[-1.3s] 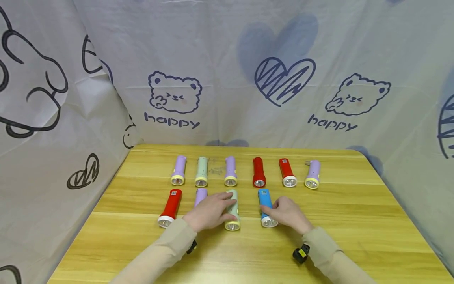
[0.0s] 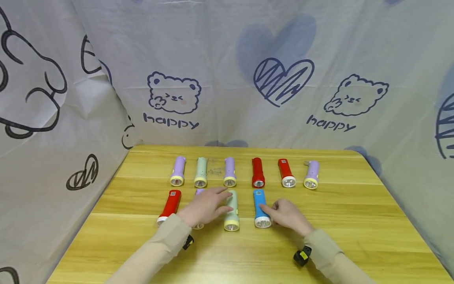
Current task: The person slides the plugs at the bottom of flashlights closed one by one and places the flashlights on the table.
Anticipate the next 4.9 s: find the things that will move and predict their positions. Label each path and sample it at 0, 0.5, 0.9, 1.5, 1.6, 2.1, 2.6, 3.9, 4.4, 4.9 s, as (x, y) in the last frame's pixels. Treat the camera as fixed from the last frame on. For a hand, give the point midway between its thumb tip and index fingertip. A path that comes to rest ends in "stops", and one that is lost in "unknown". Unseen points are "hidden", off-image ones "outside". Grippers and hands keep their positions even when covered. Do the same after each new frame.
purple flashlight with yellow rim: (312, 174) (312, 174) (312, 174) (312, 174) (312, 174) (312, 174) (313, 177) (310, 178) (292, 181) (279, 186)
left hand: (231, 198) (225, 193) (231, 184) (247, 181) (249, 181) (253, 184) (252, 185) (249, 183) (247, 179) (244, 173)
right hand: (263, 209) (274, 207) (295, 188) (306, 166) (304, 165) (300, 167) (299, 173) (305, 174) (289, 176) (277, 175)

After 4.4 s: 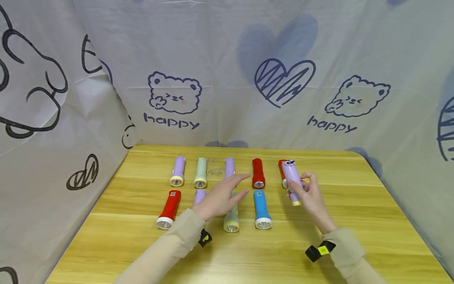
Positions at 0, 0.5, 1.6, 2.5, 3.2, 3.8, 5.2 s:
purple flashlight with yellow rim: (293, 182) (280, 187) (268, 196) (266, 196) (266, 197) (264, 199) (262, 201)
left hand: (247, 180) (244, 174) (250, 177) (253, 182) (252, 183) (251, 185) (249, 189)
right hand: (290, 177) (277, 176) (261, 193) (259, 194) (257, 194) stops

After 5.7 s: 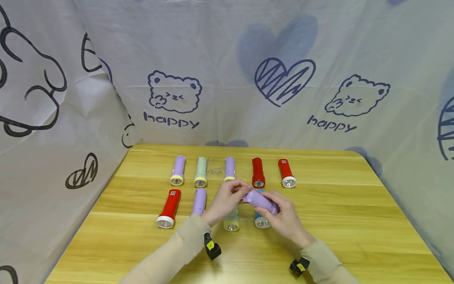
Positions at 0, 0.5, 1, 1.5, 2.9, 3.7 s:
purple flashlight with yellow rim: (262, 203) (261, 210) (260, 220) (263, 221) (297, 207) (294, 210)
left hand: (249, 187) (250, 186) (252, 191) (252, 191) (205, 179) (194, 180)
right hand: (254, 199) (253, 203) (255, 214) (257, 215) (291, 204) (289, 208)

